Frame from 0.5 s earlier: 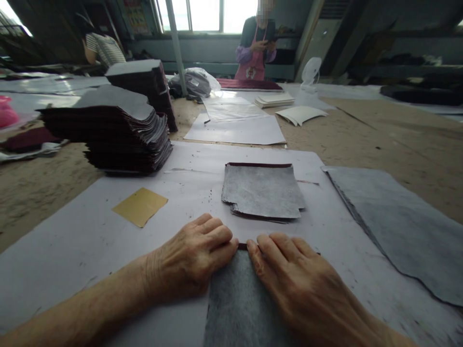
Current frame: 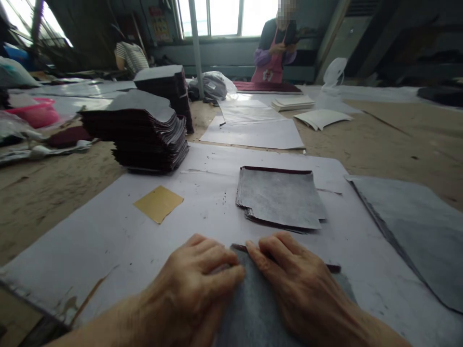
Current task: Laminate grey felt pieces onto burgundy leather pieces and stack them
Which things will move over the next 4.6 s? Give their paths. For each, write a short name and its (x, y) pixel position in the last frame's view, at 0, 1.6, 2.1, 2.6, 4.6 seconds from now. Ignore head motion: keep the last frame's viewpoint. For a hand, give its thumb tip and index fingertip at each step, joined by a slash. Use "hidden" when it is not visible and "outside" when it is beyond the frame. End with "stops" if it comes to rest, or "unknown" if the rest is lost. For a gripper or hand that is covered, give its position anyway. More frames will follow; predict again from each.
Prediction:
grey felt piece with burgundy edge: (271, 308) (282, 282) (273, 302) (329, 287) (293, 199)
right hand: (270, 264)/(247, 248) (252, 264)/(254, 266) (302, 277)/(302, 278) (404, 223)/(400, 232) (344, 190)/(343, 189)

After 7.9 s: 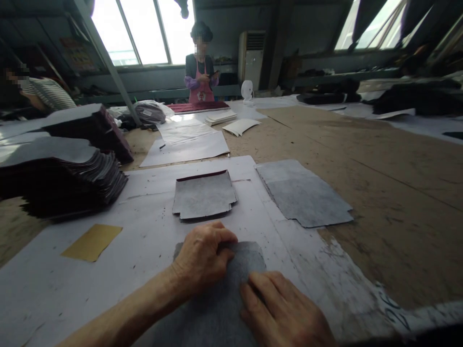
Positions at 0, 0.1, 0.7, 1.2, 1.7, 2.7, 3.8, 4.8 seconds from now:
grey felt piece with burgundy edge: (213, 304) (216, 301) (219, 293) (223, 294) (222, 294) (213, 295) (197, 293) (196, 285)
left hand: (228, 251)/(239, 246) (230, 250)/(241, 247) (225, 250)/(240, 249) (226, 254)/(240, 251) (226, 252)/(240, 252) (196, 249)/(214, 248) (174, 256)/(193, 256) (153, 263)/(175, 253)
right hand: (256, 300)/(240, 293) (265, 281)/(249, 281) (266, 253)/(250, 243) (273, 253)/(251, 244) (277, 256)/(254, 247) (245, 254)/(231, 245) (219, 257)/(205, 248) (211, 259)/(183, 252)

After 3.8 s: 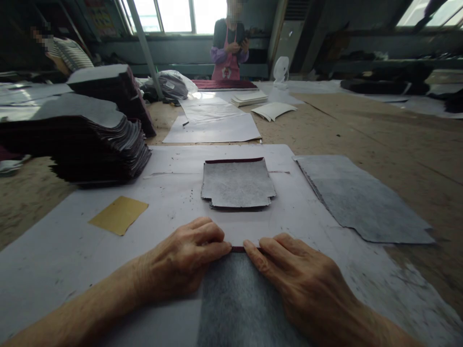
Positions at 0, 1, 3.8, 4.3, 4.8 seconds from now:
grey felt piece with burgundy edge: (246, 304) (249, 295) (266, 269) (240, 188) (237, 188)
left hand: (211, 249)/(234, 254) (188, 254)/(215, 248) (210, 224)/(202, 230) (212, 156)/(212, 163) (213, 159)/(212, 163)
right hand: (268, 262)/(245, 247) (254, 261)/(218, 246) (305, 232)/(316, 244) (260, 155)/(263, 160) (257, 158)/(259, 158)

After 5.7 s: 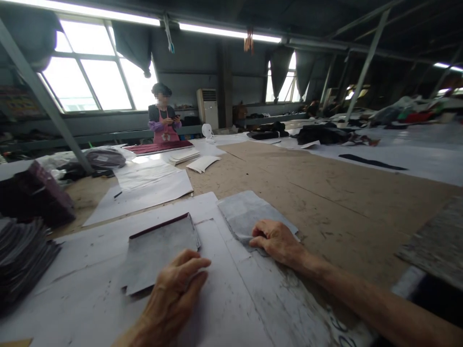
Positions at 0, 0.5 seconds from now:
left hand: (203, 268)/(210, 265) (233, 245)/(241, 237)
right hand: (252, 240)/(255, 240) (247, 230)/(255, 237)

